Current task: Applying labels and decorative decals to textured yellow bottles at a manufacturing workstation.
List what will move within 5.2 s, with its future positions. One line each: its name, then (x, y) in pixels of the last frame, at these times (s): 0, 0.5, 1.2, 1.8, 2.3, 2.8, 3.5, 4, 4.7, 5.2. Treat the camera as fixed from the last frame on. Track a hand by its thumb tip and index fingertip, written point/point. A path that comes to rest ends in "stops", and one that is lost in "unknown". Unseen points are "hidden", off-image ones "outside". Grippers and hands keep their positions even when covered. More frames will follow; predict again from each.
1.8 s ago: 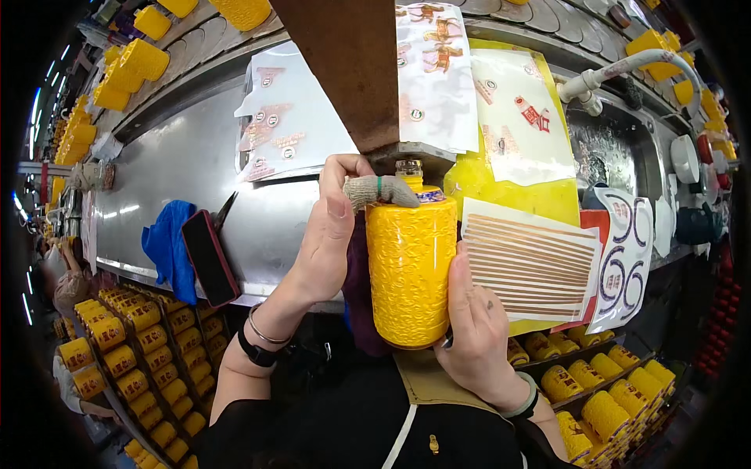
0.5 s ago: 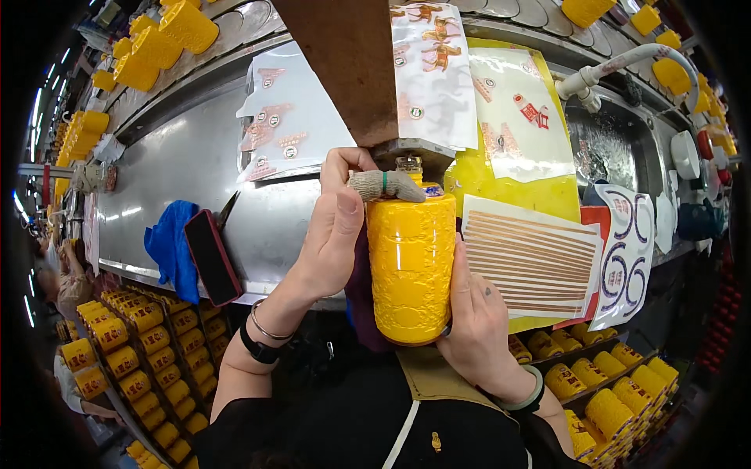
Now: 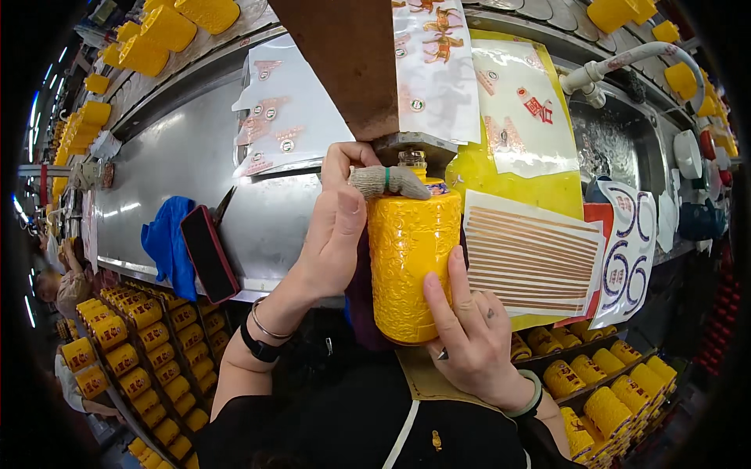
sheets of red-character decals: hidden hidden hidden hidden hidden hidden (221, 266) (221, 266) (218, 267) (213, 282)
left hand: (338, 199)/(379, 170) (279, 183)/(377, 187) (293, 195)/(393, 185) (427, 343)/(366, 246) (419, 312)/(369, 244) (414, 310)/(370, 247) (252, 306)/(270, 293) (235, 284)/(244, 268) (236, 257)/(238, 256) (233, 282)/(237, 280)
right hand: (444, 316)/(436, 269) (426, 314)/(467, 244) (449, 323)/(436, 278) (459, 328)/(469, 267) (514, 300)/(487, 264) (557, 134)/(541, 108) (495, 239)/(467, 201) (293, 306)/(256, 290) (297, 269)/(283, 278) (295, 272)/(282, 280)

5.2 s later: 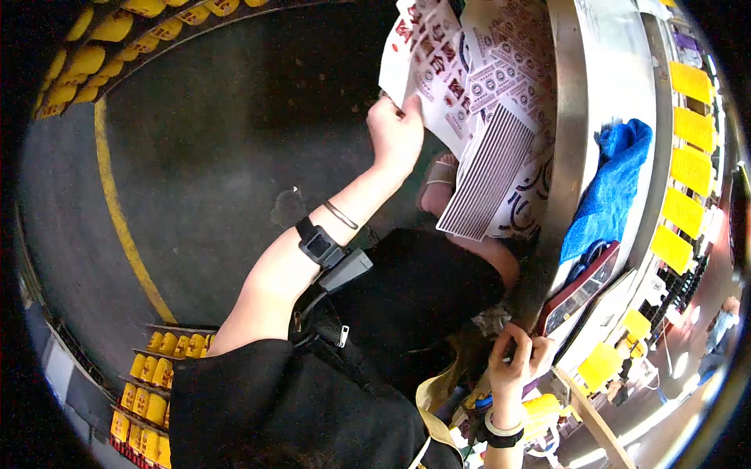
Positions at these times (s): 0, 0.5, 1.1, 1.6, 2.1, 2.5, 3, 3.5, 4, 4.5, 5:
sheets of red-character decals: (428, 68) (281, 54) (595, 393) (524, 440) (510, 430) (489, 439) (484, 405) (483, 397) stops
single red-character decal: (533, 384) (533, 384) (533, 384) (533, 384) (533, 384) (533, 384) (533, 384) (533, 384) (515, 388) (510, 399) (506, 391)
black squeegee with green edge: hidden hidden (541, 445) (491, 457) (480, 459) hidden hidden hidden hidden hidden hidden
left hand: (415, 99)/(413, 103) (208, 117)/(209, 97) (512, 465)/(550, 442) outside/(545, 465) (517, 467)/(536, 454) (538, 465)/(574, 438) (555, 429)/(576, 415) (552, 425)/(571, 410) (551, 411)/(567, 396) (551, 407)/(565, 392) (539, 412)/(557, 396)
right hand: (512, 334)/(512, 329) (485, 335)/(502, 331) (520, 437)/(574, 419) (522, 453)/(524, 445) (506, 455)/(511, 444) (481, 458)/(486, 452) (488, 418)/(477, 418) (522, 384)/(512, 383) (516, 382)/(515, 379) (509, 387)/(507, 385) (497, 386)/(499, 386)

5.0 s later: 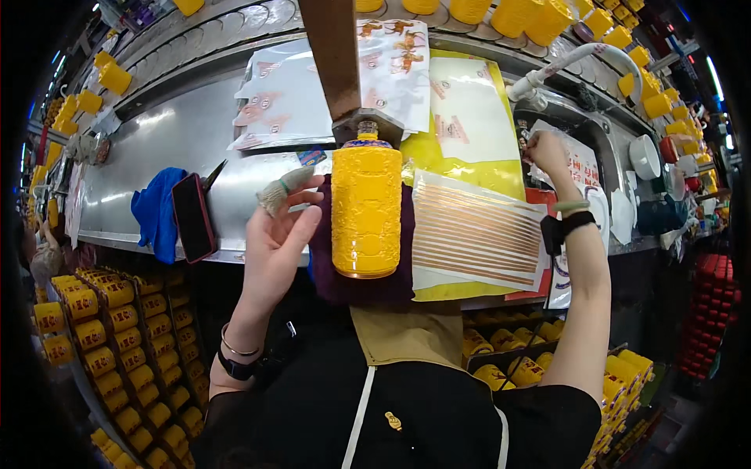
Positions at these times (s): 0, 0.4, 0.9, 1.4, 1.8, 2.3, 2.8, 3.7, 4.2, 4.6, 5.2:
single red-character decal: (524, 143) (416, 164) (334, 194) (340, 189) (336, 182) (334, 184) (335, 180) (338, 179) (343, 180) stops
black squeegee with green edge: hidden hidden (418, 154) (419, 201) (417, 202) (415, 219) stops
left hand: (312, 212)/(307, 172) (372, 217)/(339, 160) (377, 217)/(349, 167) (380, 222)/(351, 177) (380, 221)/(349, 172) (363, 192)/(346, 161) (346, 183)/(345, 163) (357, 189)/(344, 160) (357, 191)/(343, 164) (360, 191)/(343, 162) (369, 208)/(345, 165)
right hand: (530, 149)/(532, 146) (495, 154)/(495, 143) (383, 161)/(382, 138) (372, 155)/(390, 145) (373, 152)/(389, 145) (384, 185)/(405, 156) (387, 188)/(407, 156) (382, 193)/(406, 154) stops

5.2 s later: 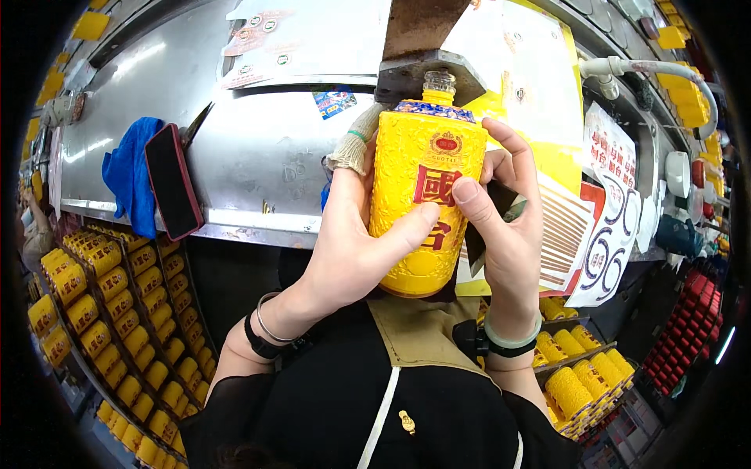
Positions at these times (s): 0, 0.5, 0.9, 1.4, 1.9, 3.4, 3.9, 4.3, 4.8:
textured yellow bottle: (425, 197) (426, 198) (425, 197) (425, 198) (424, 198) (426, 199) (424, 205) (427, 213) (426, 215)
single red-character decal: (435, 192) (437, 193) (436, 194) (436, 195) (436, 194) (437, 194) (437, 210) (435, 198) (436, 196)
black squeegee with green edge: (489, 218) (491, 217) (490, 217) (489, 217) (490, 216) (549, 155) (442, 168) (513, 200) (449, 217)
left hand: (434, 206)/(392, 123) (423, 188)/(394, 122) unknown
right hand: (444, 187)/(483, 125) (446, 186)/(482, 126) (443, 183)/(481, 127) (444, 182)/(481, 126) (445, 183)/(481, 125) (541, 172)/(549, 127) (473, 157)/(448, 110) (520, 183)/(538, 146) (472, 208)/(463, 177)

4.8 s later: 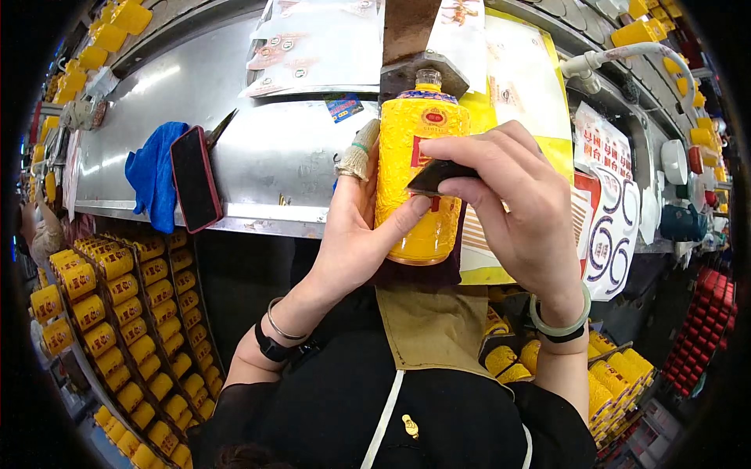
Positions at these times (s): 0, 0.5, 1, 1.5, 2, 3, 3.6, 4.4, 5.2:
single red-character decal: (428, 158) (428, 160) (430, 159) (427, 160) (430, 159) (425, 179) (425, 179) (427, 159) (426, 159)
black squeegee with green edge: (441, 178) (505, 208) (486, 193) (488, 200) (488, 187) (405, 142) (442, 143) (498, 193) (494, 148)
left hand: (427, 198)/(387, 127) (407, 184)/(383, 127) (411, 184)/(385, 128) unknown
right hand: (462, 173)/(447, 138) (494, 166)/(488, 134) (450, 184)/(460, 148) (442, 203)/(460, 151) (492, 172)/(492, 132) (427, 156)/(408, 118) (447, 194)/(425, 184) (506, 179)/(512, 165) (503, 144)/(517, 102)

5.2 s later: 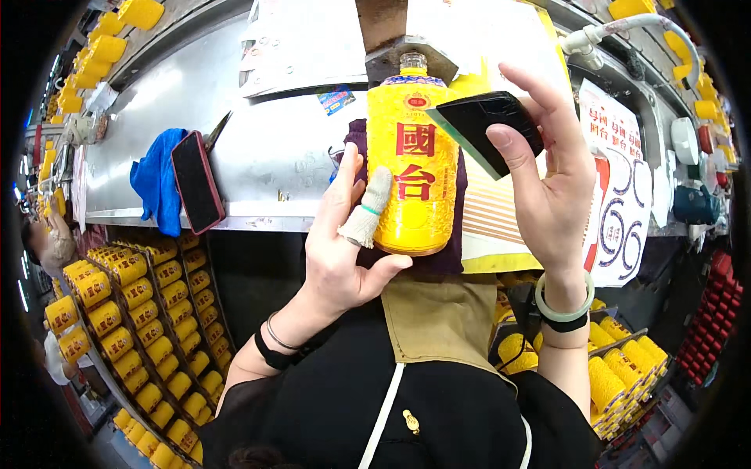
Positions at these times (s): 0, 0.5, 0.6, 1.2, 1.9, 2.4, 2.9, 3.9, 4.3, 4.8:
black squeegee with green edge: (487, 131) (414, 54) (395, 94) (508, 139) (528, 170) (525, 168) (528, 145) (431, 249) (388, 289) (505, 177)
left hand: (420, 261)/(382, 171) (314, 234)/(318, 128) (304, 233)/(310, 129) (445, 263)/(414, 162) (453, 235)/(403, 143) (457, 229)/(406, 160) (461, 225)/(413, 148) (318, 207)/(345, 141) (315, 256)/(349, 154) (455, 274)/(435, 165)
right hand: (497, 126)/(507, 80) (440, 93)/(412, 63) (431, 154)/(398, 133) (516, 134)/(541, 85) (534, 167)/(556, 135) (531, 166)/(552, 135) (535, 144)/(555, 110) (423, 244)/(381, 225) (424, 285)/(397, 292) (507, 171)/(517, 146)

